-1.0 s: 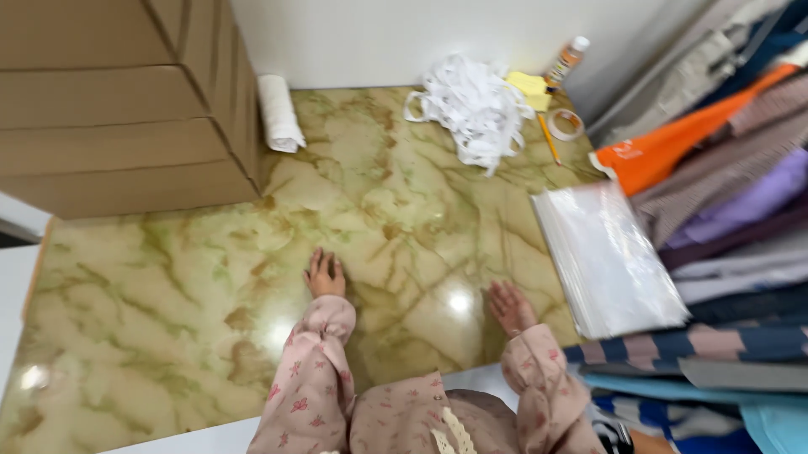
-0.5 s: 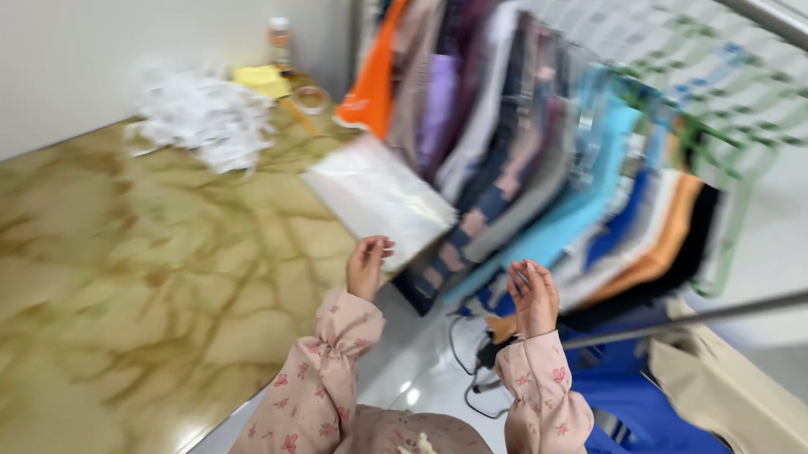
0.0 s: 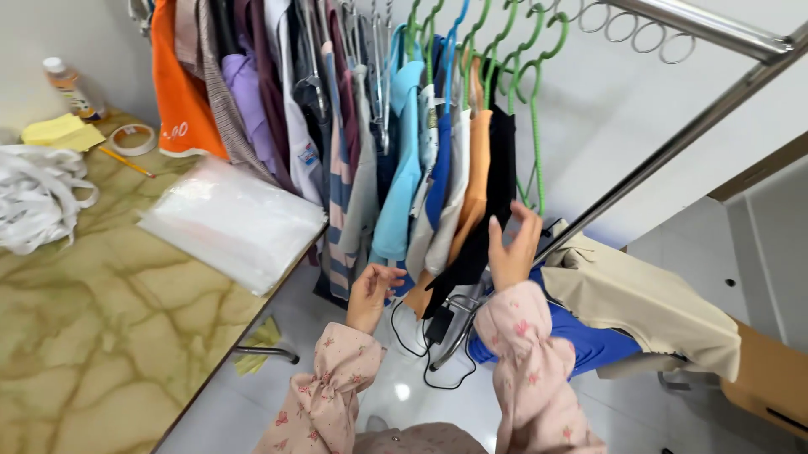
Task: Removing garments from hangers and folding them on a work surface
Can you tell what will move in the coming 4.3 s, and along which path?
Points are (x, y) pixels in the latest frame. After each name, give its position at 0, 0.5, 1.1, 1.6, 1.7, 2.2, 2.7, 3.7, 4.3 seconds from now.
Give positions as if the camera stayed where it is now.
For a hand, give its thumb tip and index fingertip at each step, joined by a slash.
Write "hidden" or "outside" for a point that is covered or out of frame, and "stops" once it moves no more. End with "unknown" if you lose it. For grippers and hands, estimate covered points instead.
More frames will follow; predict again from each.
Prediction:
black garment with gray panel: (492, 208) (500, 203) (503, 243) (484, 300) (483, 315) (478, 324) (467, 318) (474, 332) (480, 300)
left hand: (386, 266)/(395, 277) (504, 223)/(499, 207) (525, 202)/(504, 184) (498, 263)/(486, 258) (483, 257)/(465, 256) (468, 260)/(461, 249) (463, 273)/(459, 263) (469, 276)/(458, 279) (424, 312)/(410, 301)
right hand: (492, 220)/(513, 204) (503, 219)/(510, 217) (520, 251)/(524, 247) (497, 275)/(488, 260) (497, 274)/(487, 271) (486, 281)/(483, 273) (474, 302)/(485, 295) (474, 289)/(487, 272) (538, 258)/(538, 253)

